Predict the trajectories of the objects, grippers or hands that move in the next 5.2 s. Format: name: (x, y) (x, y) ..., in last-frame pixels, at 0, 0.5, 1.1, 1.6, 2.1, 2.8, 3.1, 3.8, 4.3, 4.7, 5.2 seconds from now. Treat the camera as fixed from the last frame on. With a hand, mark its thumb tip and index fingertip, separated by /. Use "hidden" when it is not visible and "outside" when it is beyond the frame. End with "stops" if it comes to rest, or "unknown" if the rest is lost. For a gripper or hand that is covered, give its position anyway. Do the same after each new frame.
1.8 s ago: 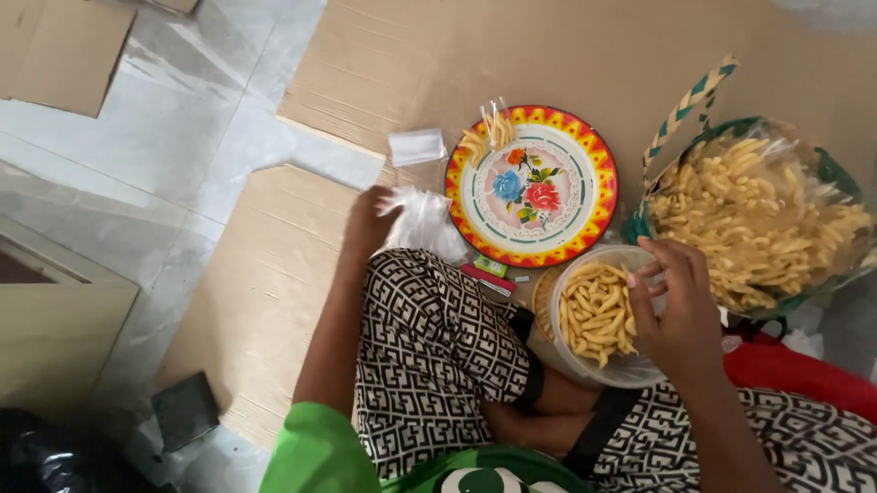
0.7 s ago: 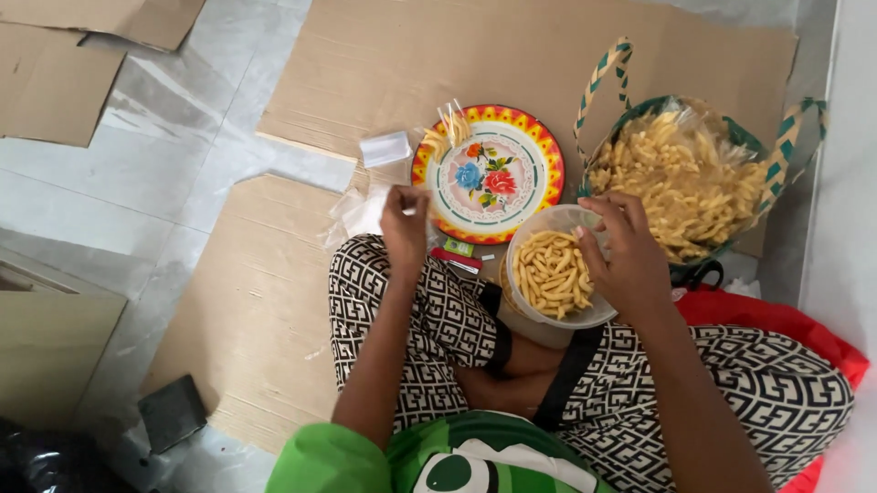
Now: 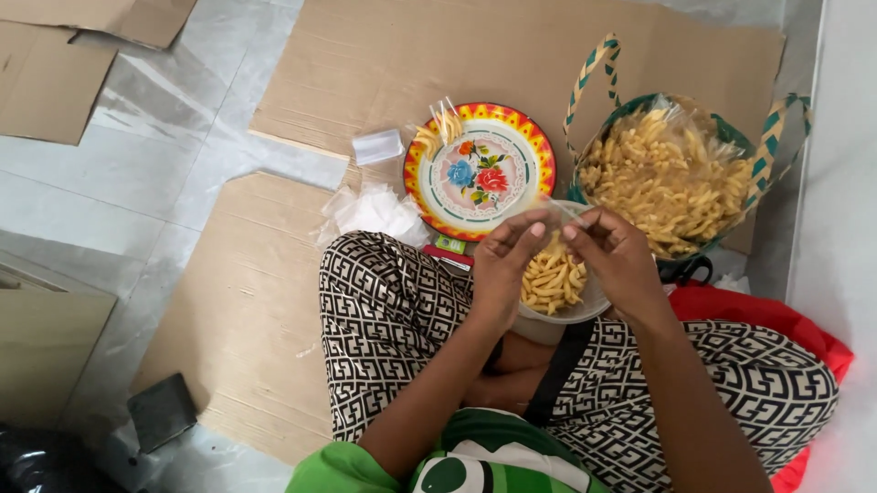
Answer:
small clear plastic bag: (555, 222) (544, 240) (535, 237) (523, 247) (535, 253) (525, 247) (519, 242) (527, 243) (528, 236) stops
yellow snack stick: hidden hidden hidden hidden hidden hidden hidden hidden (562, 244) (554, 243) (534, 241)
left hand: (540, 226)/(540, 214) (541, 275)/(548, 246) (532, 246)/(522, 242) (529, 253)/(525, 243) (530, 259)/(542, 225) (525, 273)/(528, 224) (528, 258)/(523, 215) (530, 261)/(528, 216) (525, 250)/(520, 203) (521, 247)/(515, 201) (522, 244)/(523, 203)
right hand: (567, 231)/(568, 234) (561, 235)/(558, 228) (570, 237)/(563, 225) (533, 251)/(531, 242) (537, 266)/(527, 246) (570, 243)/(557, 239) (566, 271)/(558, 257) (550, 305)/(552, 294) (575, 258)/(564, 248) (568, 247)/(571, 232) (553, 242)/(551, 230)

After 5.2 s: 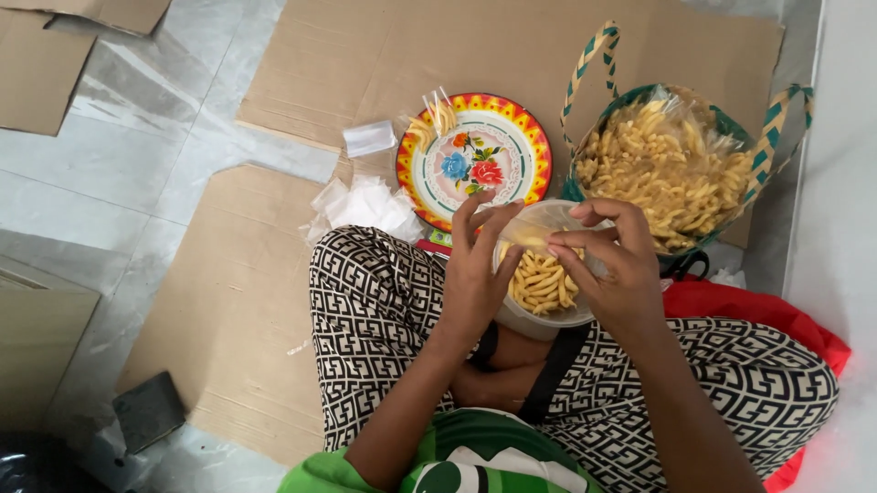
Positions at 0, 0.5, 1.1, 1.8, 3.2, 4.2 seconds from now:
small clear plastic bag: (528, 236) (522, 231) (508, 231) (521, 232) (545, 240) (539, 238)
yellow snack stick: (533, 241) (525, 233) (510, 231) (515, 233) hidden hidden
curved yellow snack stick: hidden hidden hidden (561, 225) (542, 244) (544, 248)
left hand: (519, 243)/(522, 201) (513, 240)/(515, 201) (512, 241)/(502, 203) (522, 244)/(512, 203) (533, 259)/(516, 200) (530, 243)/(517, 200)
right hand: (552, 242)/(551, 229) (587, 233)/(565, 222) (529, 288)/(533, 283) (581, 232)/(585, 219) (577, 245)/(554, 246) (567, 256)/(540, 233)

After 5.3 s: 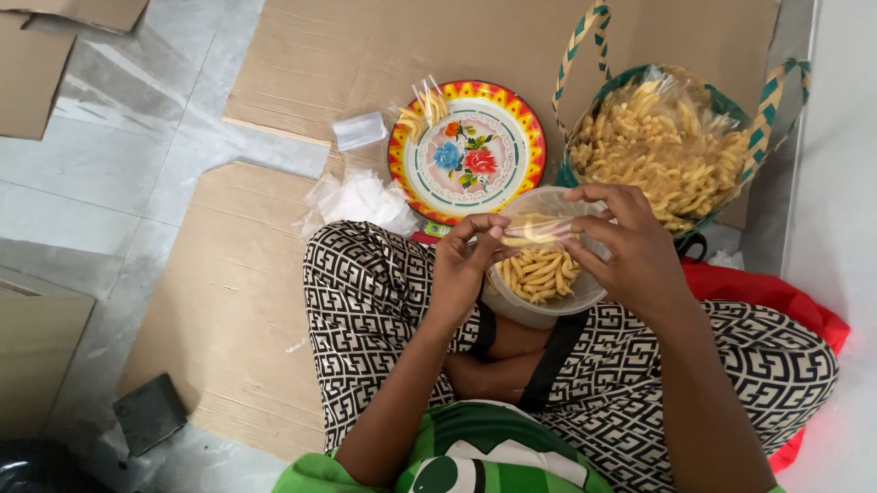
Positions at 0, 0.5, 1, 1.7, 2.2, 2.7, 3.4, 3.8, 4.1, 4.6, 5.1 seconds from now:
small clear plastic bag: (534, 233) (538, 230) (533, 232) (535, 238) (535, 237) (529, 234) (497, 230) (510, 235) (516, 234) (533, 234) (535, 242)
curved yellow snack stick: (532, 233) (528, 230) (520, 231) (519, 244) (522, 247) (510, 242) (485, 231) (496, 239) (504, 241) (520, 244) hidden
yellow snack stick: hidden hidden hidden hidden hidden hidden hidden hidden hidden (555, 230) (537, 238)
left hand: (500, 227)/(507, 221) (509, 236)/(509, 213) (527, 249)/(516, 198) (510, 237)/(524, 208) (514, 252)/(527, 217) (519, 253)/(519, 207) (478, 234)/(484, 196) (487, 239)/(494, 215) (488, 239)/(497, 220) (503, 244)/(511, 221) (519, 251)/(530, 219)
right hand: (564, 239)/(569, 232) (563, 233)/(572, 227) (552, 244)/(548, 235) (552, 250)/(548, 251) (550, 239)/(570, 232) (568, 229)/(544, 228) (551, 257)/(553, 247) (536, 260)/(546, 251) (575, 228)/(577, 219) (579, 232)/(591, 221) (561, 230)/(568, 226)

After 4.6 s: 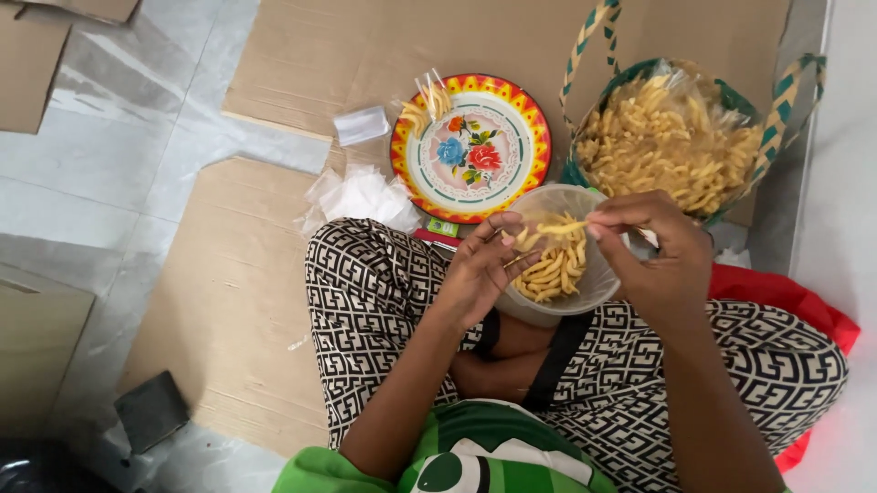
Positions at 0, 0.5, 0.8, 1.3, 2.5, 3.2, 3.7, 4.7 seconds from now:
small clear plastic bag: (539, 231) (541, 239) (534, 235) (509, 227) (525, 232) (534, 233) (540, 241) (535, 228)
yellow snack stick: (562, 227) (544, 235) (527, 233) hidden hidden hidden hidden hidden
yellow snack stick: hidden hidden hidden hidden (585, 221) (562, 225) (550, 237) (535, 217)
left hand: (508, 241)/(516, 218) (525, 248)/(536, 216) (517, 248)/(526, 210) (483, 237)/(489, 208) (500, 245)/(509, 208) (519, 252)/(522, 210) (523, 256)/(529, 214) (516, 244)/(521, 205)
right hand: (587, 230)/(599, 219) (569, 228)/(576, 223) (572, 227)/(563, 217) (548, 260)/(543, 248) (616, 230)/(613, 215) (591, 236)/(591, 219) (577, 245)/(575, 229) (576, 221)/(560, 203)

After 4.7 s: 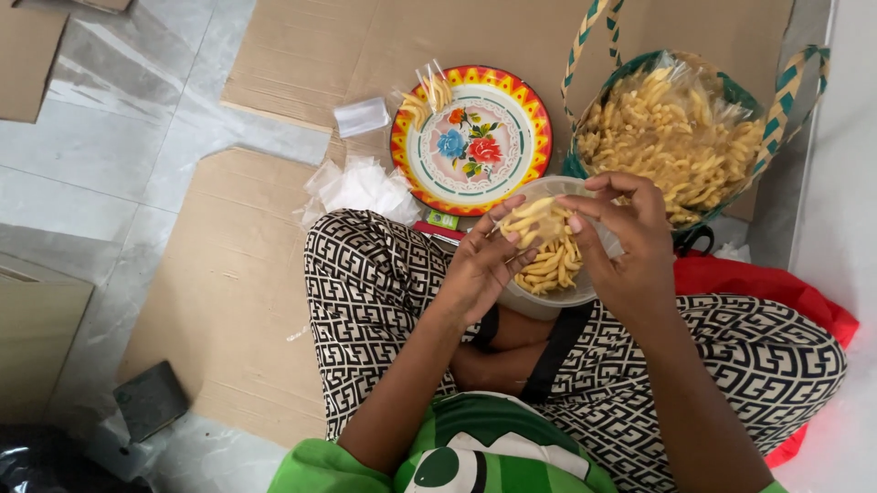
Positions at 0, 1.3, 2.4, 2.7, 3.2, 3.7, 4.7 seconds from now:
small clear plastic bag: (534, 219) (531, 220) (497, 210) (510, 216) (515, 222) (531, 229) (531, 233)
yellow snack stick: hidden hidden hidden hidden hidden (593, 209) (531, 223)
left hand: (516, 236)/(520, 197) (515, 234)/(514, 193) (483, 225)/(485, 191) (487, 230)/(493, 201) (488, 227)/(499, 208) (500, 230)/(504, 219) (511, 232)/(522, 220)
right hand: (576, 211)/(560, 194) (571, 219)/(544, 199) (550, 245)/(544, 236) (545, 268)/(539, 260) (542, 259)/(548, 250) (610, 217)/(624, 201) (546, 229)/(558, 224)

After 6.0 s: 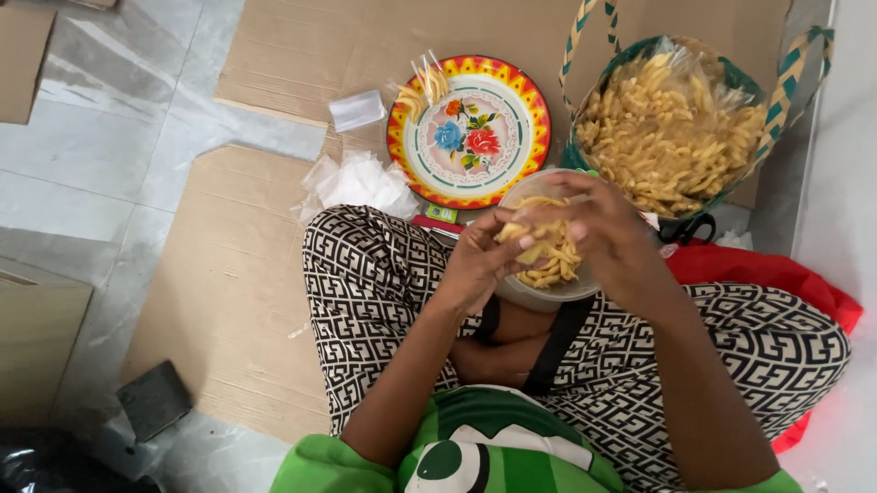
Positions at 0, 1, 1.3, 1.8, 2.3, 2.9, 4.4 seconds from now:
small clear plastic bag: (529, 237) (516, 206) (518, 211) (511, 205) (504, 215) (508, 209) (454, 84)
left hand: (533, 238)/(527, 222) (500, 228)/(496, 200) (504, 227)/(498, 210) (466, 200)/(488, 193) (468, 203)/(488, 181) (490, 231)/(470, 160) (454, 90)/(451, 87)
right hand: (576, 224)/(547, 214) (558, 235)/(567, 230) (560, 239)/(564, 233) (554, 251)/(556, 238) (554, 239)/(552, 235) (599, 211)/(595, 199) (541, 249)/(539, 243)

